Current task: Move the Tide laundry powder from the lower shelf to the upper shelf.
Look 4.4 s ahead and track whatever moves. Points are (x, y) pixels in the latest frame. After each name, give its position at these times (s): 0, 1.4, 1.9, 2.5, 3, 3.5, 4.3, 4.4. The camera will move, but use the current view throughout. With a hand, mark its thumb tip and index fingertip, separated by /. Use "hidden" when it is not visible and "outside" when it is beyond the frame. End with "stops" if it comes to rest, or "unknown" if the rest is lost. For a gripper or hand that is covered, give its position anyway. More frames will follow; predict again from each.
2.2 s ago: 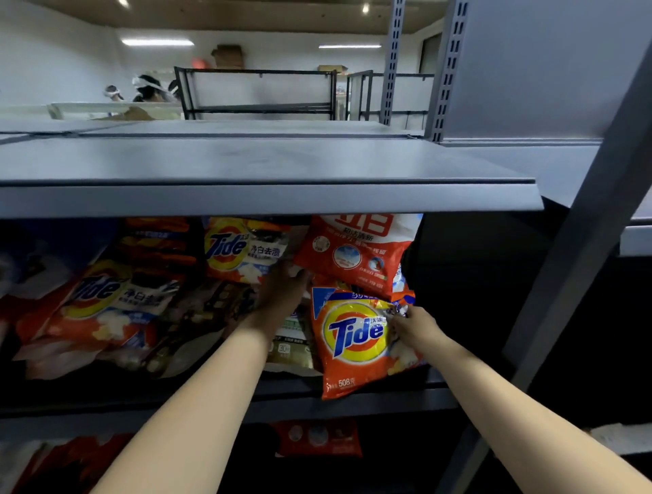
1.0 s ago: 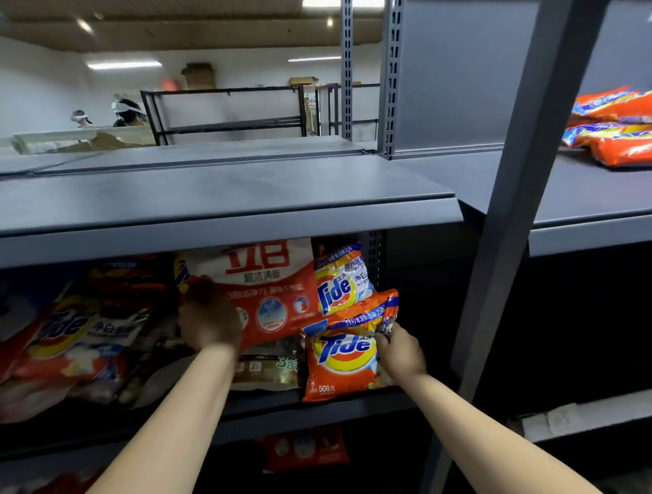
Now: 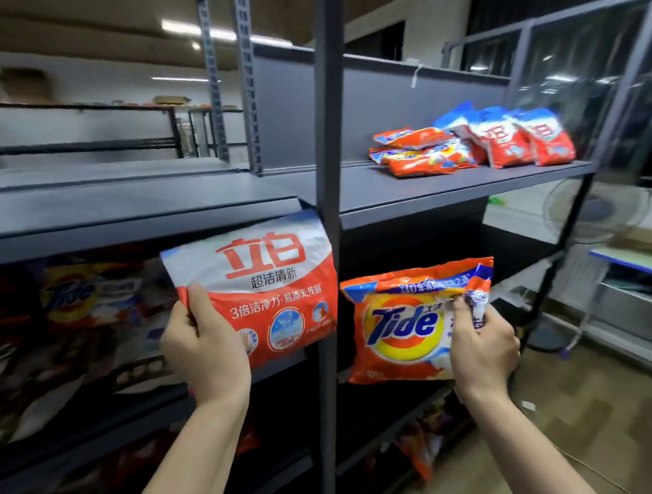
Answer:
small red and white Liby detergent bag: (257, 288) (452, 103) (469, 88) (483, 76) (476, 118) stops
orange Tide powder bag: (416, 323) (585, 159) (522, 154) (469, 149) stops
left hand: (190, 285)/(221, 304) (445, 85)/(453, 105) unknown
right hand: (462, 295)/(457, 325) (618, 144)/(604, 151) unknown

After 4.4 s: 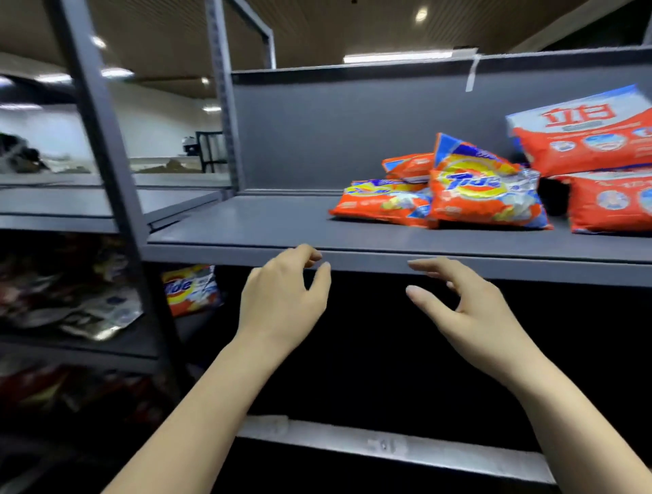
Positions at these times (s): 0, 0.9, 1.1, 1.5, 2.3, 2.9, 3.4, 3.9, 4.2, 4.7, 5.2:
orange Tide powder bag: (191, 289) (191, 289) (191, 289) (191, 289) (186, 292) (159, 311) (135, 324) (115, 335) (104, 342) (97, 344) (155, 305)
orange Tide powder bag: hidden hidden hidden (104, 278) (145, 281) (112, 293) (77, 293) (112, 302) (87, 292) outside outside
left hand: (325, 263)/(321, 260) (20, 346)/(23, 346) (29, 322)/(34, 325) (73, 303)/(71, 312) (147, 273)/(151, 280) (122, 287)/(127, 290) (100, 278)/(97, 283) (106, 292)/(115, 294) (81, 272)/(88, 272) outside outside
right hand: (408, 289)/(404, 265) (84, 364)/(90, 341) (80, 349)/(91, 324) (109, 324)/(123, 305) (152, 313)/(170, 300) (141, 298)/(188, 294) (140, 309)/(142, 310) (131, 329)/(125, 325) (124, 324)/(123, 333) (110, 327)/(99, 346) (155, 285)/(154, 307)

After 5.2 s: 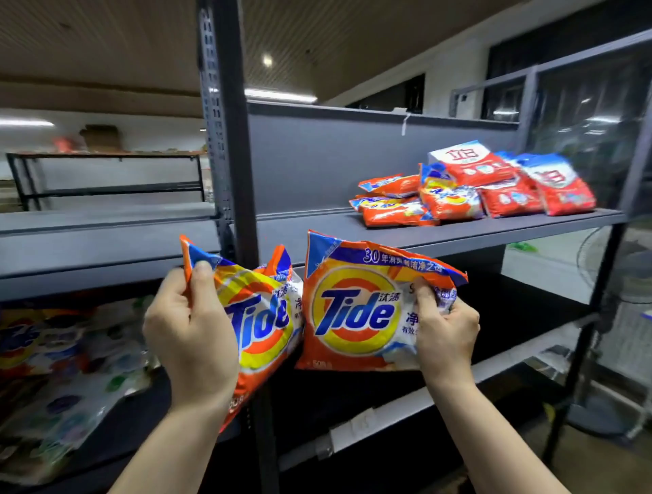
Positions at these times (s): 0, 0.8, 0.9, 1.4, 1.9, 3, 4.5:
orange Tide powder bag: (372, 308) (560, 206) (549, 201) (498, 163) (436, 166) (479, 166) hidden
orange Tide powder bag: (253, 324) (424, 183) (421, 180) (403, 187) (392, 187) (436, 187) hidden
left hand: (197, 261)/(212, 304) (389, 146)/(404, 153) (387, 144)/(401, 151) (411, 170)/(371, 156) (406, 181)/(384, 179) (433, 202)/(423, 208) outside
right hand: (418, 278)/(410, 298) (603, 191)/(593, 207) (590, 185)/(584, 202) (529, 147)/(525, 165) (454, 158)/(466, 151) (479, 213)/(474, 203) (131, 439)/(121, 415)

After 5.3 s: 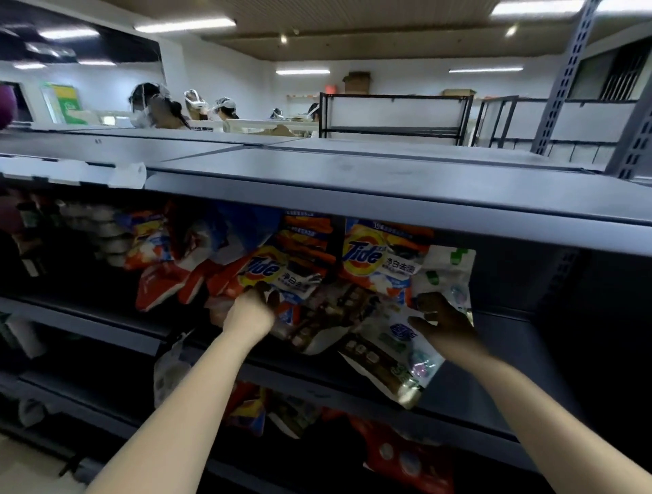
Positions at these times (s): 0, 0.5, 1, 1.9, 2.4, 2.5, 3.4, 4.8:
orange Tide powder bag: (277, 280) (280, 282) (273, 282) (265, 271) (318, 309) (348, 339) hidden outside
orange Tide powder bag: (382, 260) (376, 259) (365, 258) (400, 289) (495, 356) (552, 405) hidden hidden
left hand: (274, 294)/(268, 293) (270, 312)/(260, 294) (270, 281)/(272, 265) (233, 260)/(233, 270) (280, 278)/(279, 297) (314, 298)/(309, 310) unknown
right hand: (408, 319)/(414, 301) (380, 264)/(409, 273) (392, 249)/(389, 266) (450, 284)/(441, 290) (589, 355)/(568, 383) outside/(637, 443) unknown

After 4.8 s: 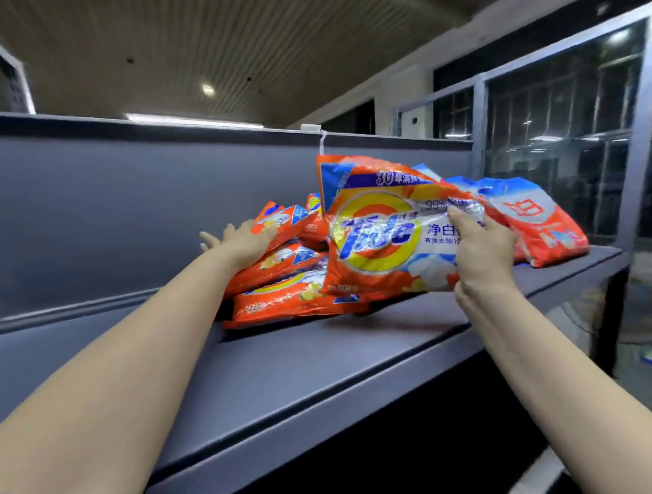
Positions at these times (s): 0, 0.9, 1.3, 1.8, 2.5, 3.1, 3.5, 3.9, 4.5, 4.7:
orange Tide powder bag: (273, 229) (253, 251) (236, 249) stops
orange Tide powder bag: (397, 229) (313, 236) (319, 232) stops
left hand: (271, 225)/(245, 219) (266, 237)/(250, 237) (300, 272)/(299, 280) outside/(264, 491) unknown
right hand: (447, 209)/(443, 217) (328, 250)/(333, 229) (373, 287)/(366, 268) (380, 448)/(354, 409) unknown

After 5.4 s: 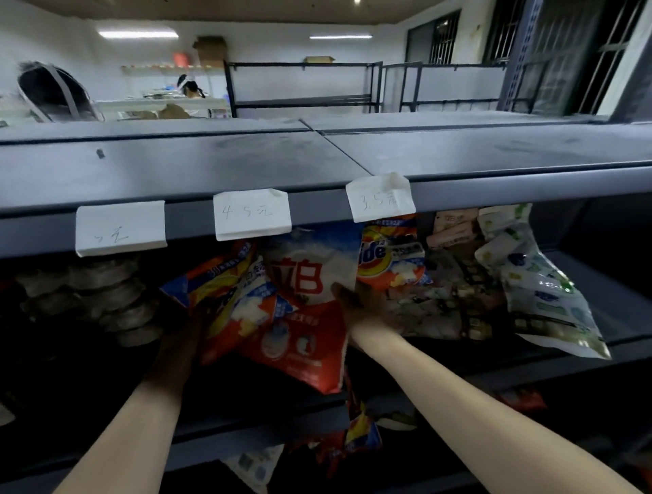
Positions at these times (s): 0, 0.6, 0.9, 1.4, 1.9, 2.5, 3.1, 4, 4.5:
orange Tide powder bag: (232, 300) (296, 327) (386, 317) (624, 331) outside outside outside outside outside
red, white and blue Liby detergent bag with handle: (301, 304) (405, 286) (537, 287) outside outside outside outside outside outside
left hand: (212, 302)/(210, 307) (240, 287)/(237, 297) (337, 278)/(335, 292) (600, 292)/(584, 303) outside outside outside outside outside
right hand: (329, 282)/(329, 280) (450, 255)/(440, 265) (614, 267)/(593, 286) outside outside outside outside outside outside

